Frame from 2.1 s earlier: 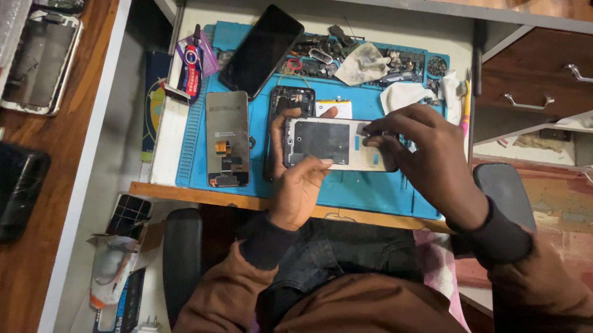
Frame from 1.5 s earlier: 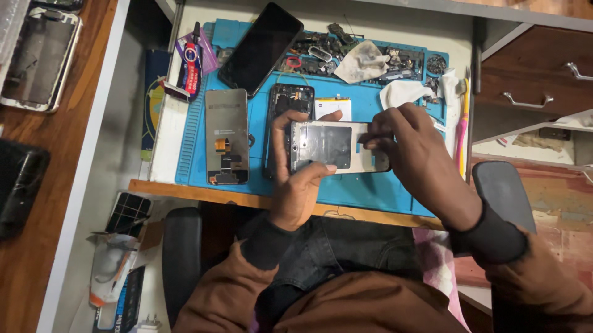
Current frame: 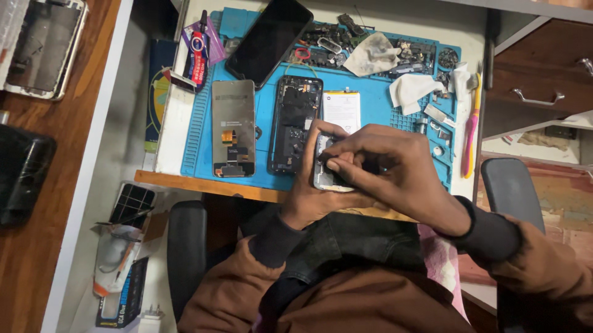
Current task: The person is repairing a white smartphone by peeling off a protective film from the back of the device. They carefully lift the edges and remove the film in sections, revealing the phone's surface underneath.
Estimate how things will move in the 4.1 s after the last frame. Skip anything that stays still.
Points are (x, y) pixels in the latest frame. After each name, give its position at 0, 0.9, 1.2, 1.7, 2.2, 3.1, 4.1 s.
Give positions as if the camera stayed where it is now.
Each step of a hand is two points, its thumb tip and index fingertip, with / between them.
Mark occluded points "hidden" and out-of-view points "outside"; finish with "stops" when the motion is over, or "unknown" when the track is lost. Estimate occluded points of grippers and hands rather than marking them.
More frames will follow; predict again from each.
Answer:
white smartphone frame with dark panel: (363, 165) (373, 145) (370, 148) (366, 151) (364, 153) (364, 155) (362, 179)
left hand: (374, 200)/(344, 135) (375, 177)/(357, 99) (366, 176)/(346, 112) (363, 172)/(341, 114) (365, 173)/(343, 109) (369, 180)/(347, 110) (368, 199)/(344, 106)
right hand: (335, 168)/(332, 151) (340, 168)/(333, 155) (333, 158)/(334, 145) (330, 161)/(330, 149) (329, 165)/(328, 156) (337, 173)/(325, 164) (350, 157)/(344, 143)

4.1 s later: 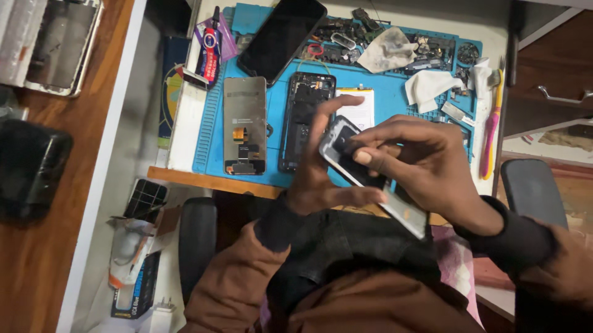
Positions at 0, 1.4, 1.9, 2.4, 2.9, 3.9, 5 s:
white smartphone frame with dark panel: (374, 179) (367, 195) (370, 195) (367, 195) stops
left hand: (381, 199)/(358, 103) (325, 158)/(365, 125) (334, 158)/(358, 134) (334, 153)/(357, 117) (329, 144)/(362, 110) (335, 147)/(364, 115) (327, 149)/(356, 119)
right hand: (363, 156)/(356, 141) (361, 145)/(362, 126) (356, 149)/(358, 132) (358, 140)/(362, 126) (358, 143)/(360, 130) (358, 146)/(357, 130) (355, 145)/(354, 128)

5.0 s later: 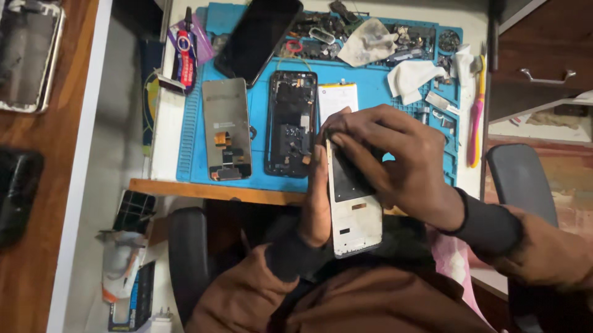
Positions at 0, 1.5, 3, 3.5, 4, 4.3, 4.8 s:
left hand: (314, 148)/(342, 114) (298, 134)/(325, 112) (306, 142)/(338, 109) (306, 142)/(339, 107) (312, 142)/(333, 103) stops
right hand: (342, 142)/(339, 125) (331, 165)/(328, 154) (339, 134)/(337, 118) (338, 139)/(335, 126) (337, 145)/(332, 131) (335, 141)/(333, 129) (337, 147)/(330, 137)

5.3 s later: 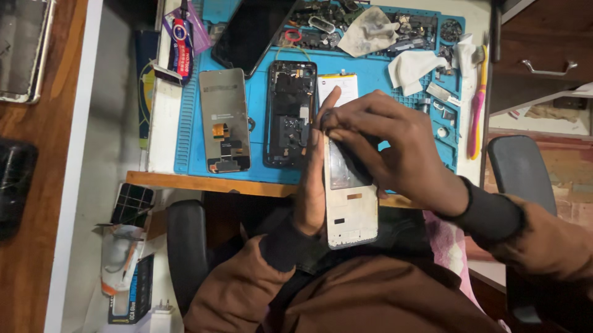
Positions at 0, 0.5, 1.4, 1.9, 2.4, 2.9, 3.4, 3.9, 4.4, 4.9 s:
white smartphone frame with dark panel: (351, 181) (351, 181) (350, 181) (353, 177) (340, 166) (336, 165) (335, 165) (336, 175) (340, 178) (347, 179)
left hand: (310, 134)/(335, 96) (311, 132)/(337, 94) (310, 132)/(345, 98) (320, 128)/(347, 104) (299, 117)/(334, 94) (297, 117)/(332, 95) (297, 117)/(332, 94) (304, 122)/(342, 93) (308, 125)/(347, 98) (314, 127)/(351, 100)
right hand: (337, 135)/(334, 120) (336, 137)/(334, 120) (340, 137)/(336, 123) (348, 143)/(347, 128) outside/(542, 1) (549, 17)/(531, 23) (536, 18)/(520, 24) (416, 54)/(412, 62) (368, 109)/(352, 93) (355, 120)/(349, 102)

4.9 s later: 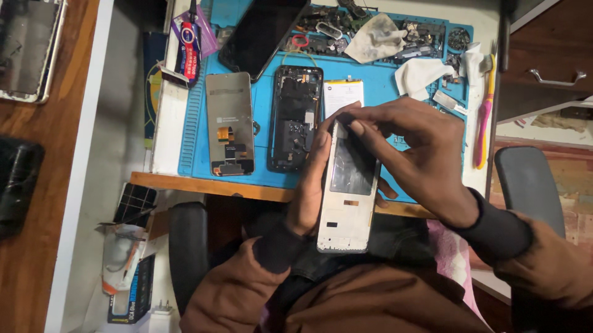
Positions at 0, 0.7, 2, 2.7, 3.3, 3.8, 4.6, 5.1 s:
white smartphone frame with dark panel: (350, 185) (350, 188) (345, 180) (342, 178) (333, 173) (335, 171) (328, 172) (324, 172)
left hand: (319, 133)/(356, 106) (324, 132)/(361, 105) (304, 130)/(338, 114) (299, 133)/(327, 111) (288, 129)/(317, 106) (292, 126)/(320, 102) (285, 128)/(313, 106) (284, 131)/(309, 109)
right hand: (360, 127)/(355, 109) (352, 136)/(349, 118) (334, 176)/(328, 164) (331, 186)/(325, 173) (331, 209)/(323, 197) (329, 195)/(323, 178) (324, 215)/(317, 206) (329, 218)/(319, 206)

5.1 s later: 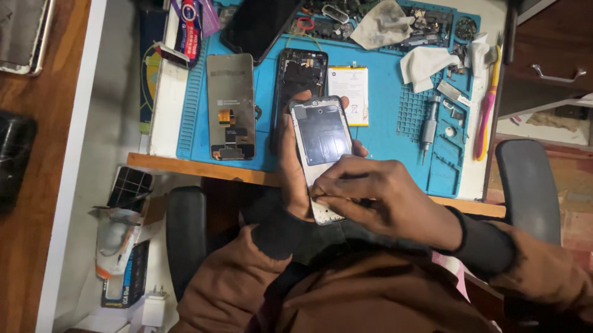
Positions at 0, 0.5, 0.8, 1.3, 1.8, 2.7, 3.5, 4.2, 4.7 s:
white smartphone frame with dark panel: (325, 160) (326, 159) (326, 159) (326, 159) (326, 158) (329, 155) (316, 151) (322, 153) (346, 194)
left hand: (285, 118)/(312, 96) (285, 116)/(311, 93) (286, 118)/(312, 92) (287, 114)/(314, 93) (287, 117)/(313, 92) (290, 111)/(322, 89) (276, 100)/(312, 80) (276, 104)/(320, 77) (332, 133)/(359, 98)
right hand: (329, 206)/(319, 194) (329, 205)/(319, 190) (328, 204)/(320, 192) (336, 223)/(322, 211) (336, 221)/(322, 210) (411, 116)/(394, 141) (562, 18)/(551, 27) (550, 9)/(544, 13) (372, 151)/(368, 143)

